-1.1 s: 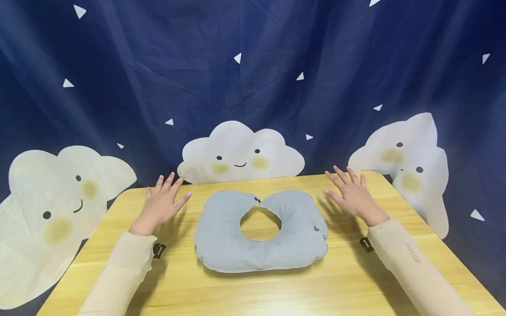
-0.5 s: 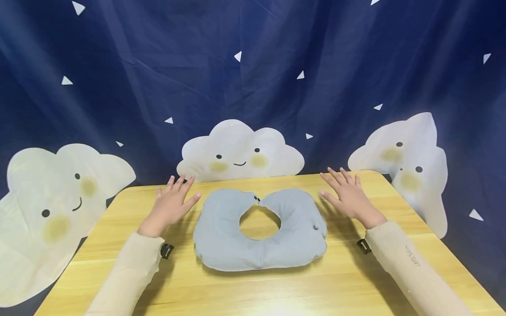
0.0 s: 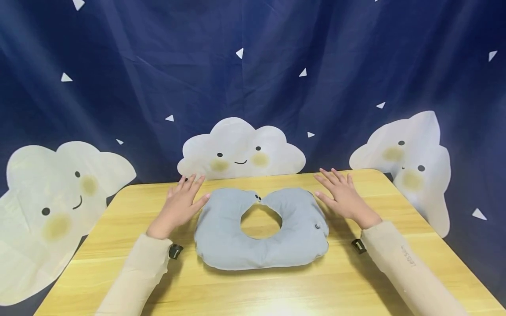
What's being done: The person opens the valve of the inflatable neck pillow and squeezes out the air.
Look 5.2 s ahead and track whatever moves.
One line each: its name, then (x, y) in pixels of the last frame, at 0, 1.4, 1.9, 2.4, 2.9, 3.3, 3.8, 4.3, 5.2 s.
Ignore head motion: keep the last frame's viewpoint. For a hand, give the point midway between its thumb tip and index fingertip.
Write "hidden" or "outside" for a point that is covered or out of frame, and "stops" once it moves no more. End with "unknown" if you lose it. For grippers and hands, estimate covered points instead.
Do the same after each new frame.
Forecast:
gray inflatable neck pillow: (262, 244) (262, 244) (262, 245) (262, 243) (256, 242) (251, 240) stops
left hand: (205, 185) (258, 208) (277, 215) (292, 220) (300, 222) (298, 220) (299, 218) (304, 218) (303, 219)
right hand: (315, 185) (312, 206) (315, 216) (316, 225) (311, 222) (305, 219) stops

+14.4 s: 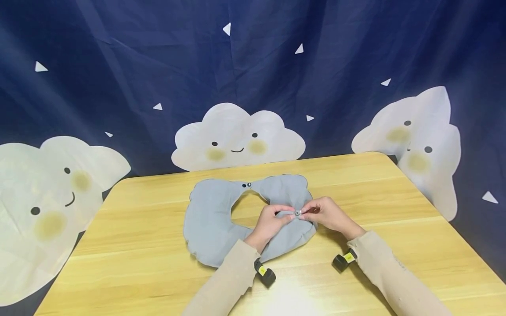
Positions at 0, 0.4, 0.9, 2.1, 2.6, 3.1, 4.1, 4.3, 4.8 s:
left hand: (295, 214) (295, 215) (295, 216) (294, 215) (294, 215) (293, 212) (212, 190) (197, 191) (208, 196)

